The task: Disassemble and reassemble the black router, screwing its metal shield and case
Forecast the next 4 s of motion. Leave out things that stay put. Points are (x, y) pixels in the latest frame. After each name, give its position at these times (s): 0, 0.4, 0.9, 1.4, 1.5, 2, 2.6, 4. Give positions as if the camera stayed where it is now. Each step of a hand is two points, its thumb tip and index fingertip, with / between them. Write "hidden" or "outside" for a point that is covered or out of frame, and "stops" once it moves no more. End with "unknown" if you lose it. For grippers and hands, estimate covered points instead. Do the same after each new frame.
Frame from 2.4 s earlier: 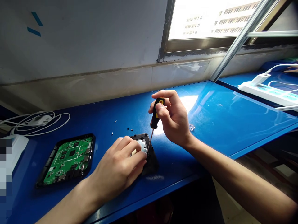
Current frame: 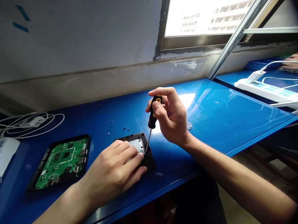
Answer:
black and yellow screwdriver: (152, 119) (151, 120) (150, 121) (150, 121) (150, 121) (146, 126) stops
left hand: (145, 163)/(145, 158) (145, 163)/(145, 159) (145, 164)/(145, 159) (145, 164)/(144, 160) (145, 164)/(144, 159) (141, 162)/(144, 160) (137, 156)/(143, 159) (139, 158)/(143, 159)
right hand: (153, 102)/(150, 97) (151, 104)/(148, 98) (150, 104)/(148, 98) (150, 106)/(147, 98) (150, 106)/(147, 98) (151, 118)/(141, 100) (147, 118)/(138, 100) (154, 111)/(146, 102)

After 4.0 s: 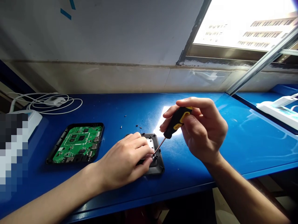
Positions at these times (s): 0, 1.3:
black and yellow screwdriver: (171, 129) (166, 133)
right hand: (185, 116)/(179, 105) (170, 133)/(176, 112)

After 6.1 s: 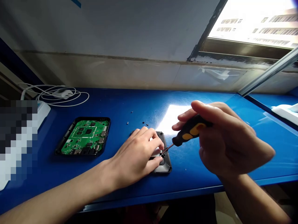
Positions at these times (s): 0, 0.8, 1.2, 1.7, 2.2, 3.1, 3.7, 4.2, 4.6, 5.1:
black and yellow screwdriver: (184, 135) (191, 136) (198, 134) (200, 128) (175, 108) (174, 108) (173, 109) (170, 116) (166, 120) (166, 120)
small black screw: (143, 123) (143, 123) (143, 123) (143, 123) (143, 123) (144, 122) (145, 121) (146, 132) (141, 141) (141, 142)
left hand: (160, 155)/(160, 154) (159, 156)/(160, 154) (157, 153)/(158, 152) (155, 153)/(159, 154) (158, 165)/(165, 157) (160, 166)/(164, 162) (133, 164)/(137, 135) (139, 168)/(138, 131) (140, 170)/(138, 132) (139, 171)/(139, 143)
right hand: (196, 127)/(197, 104) (184, 133)/(183, 115) (185, 136)/(183, 120) (188, 126)/(198, 104) (184, 100)/(186, 92) (184, 98)/(184, 94) (184, 98)/(184, 94) (184, 101)/(180, 97) (178, 105)/(174, 101) (179, 106)/(175, 101)

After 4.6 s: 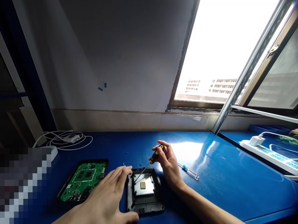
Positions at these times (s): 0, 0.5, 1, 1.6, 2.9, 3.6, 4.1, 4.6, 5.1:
black and yellow screwdriver: (153, 159) (153, 159) (154, 159) (154, 158) (154, 156) (153, 157) (152, 156) (134, 158) (134, 158)
small black screw: (134, 183) (135, 184) (135, 185) (137, 184) (135, 183) (135, 182) (135, 181) (131, 180) (126, 181)
left hand: (134, 218)/(132, 172) (132, 218)/(133, 185) (131, 219)/(133, 190) outside/(135, 189) (134, 221)/(135, 189) (134, 222)/(135, 189) outside/(134, 189) outside/(132, 187) (135, 223)/(133, 186)
right hand: (159, 147)/(158, 142) (159, 147)/(158, 143) (159, 147)/(158, 143) (160, 147)/(159, 143) (159, 145)/(160, 141) (158, 146)/(159, 141) (158, 147)/(157, 140) (135, 158)/(128, 144) (136, 156)/(130, 146)

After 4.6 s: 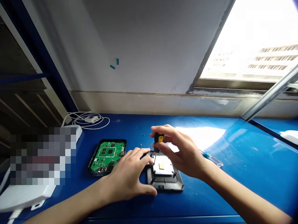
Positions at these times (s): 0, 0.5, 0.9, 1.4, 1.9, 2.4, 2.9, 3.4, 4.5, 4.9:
small black screw: (154, 164) (149, 165) (147, 165) (145, 165) (143, 164) stops
right hand: (158, 145)/(152, 130) (160, 143)/(153, 131) (166, 146)/(155, 131) (160, 140)/(150, 124) (161, 142)/(150, 122) (157, 143)/(151, 127) (154, 140)/(151, 133) (155, 143)/(150, 131) (154, 142)/(146, 131) (159, 141)/(148, 124)

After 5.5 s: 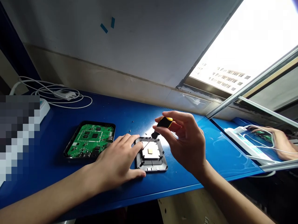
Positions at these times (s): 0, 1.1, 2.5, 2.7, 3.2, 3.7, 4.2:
black and yellow screwdriver: (158, 131) (158, 132) (158, 132) (158, 129) (157, 126) (150, 140) (153, 137)
small black screw: (142, 149) (144, 149) (145, 150) (147, 150) (149, 152) hidden hidden
left hand: (143, 173)/(142, 149) (142, 173)/(142, 148) (141, 171)/(142, 148) (141, 169)/(142, 149) (140, 167)/(141, 149) (142, 166)/(141, 150) (140, 165)/(141, 149)
right hand: (157, 129)/(160, 113) (161, 130)/(159, 117) (156, 129)/(157, 120) (151, 125)/(156, 120) (153, 114)/(157, 119) (149, 111)/(154, 120) (153, 118)/(153, 117)

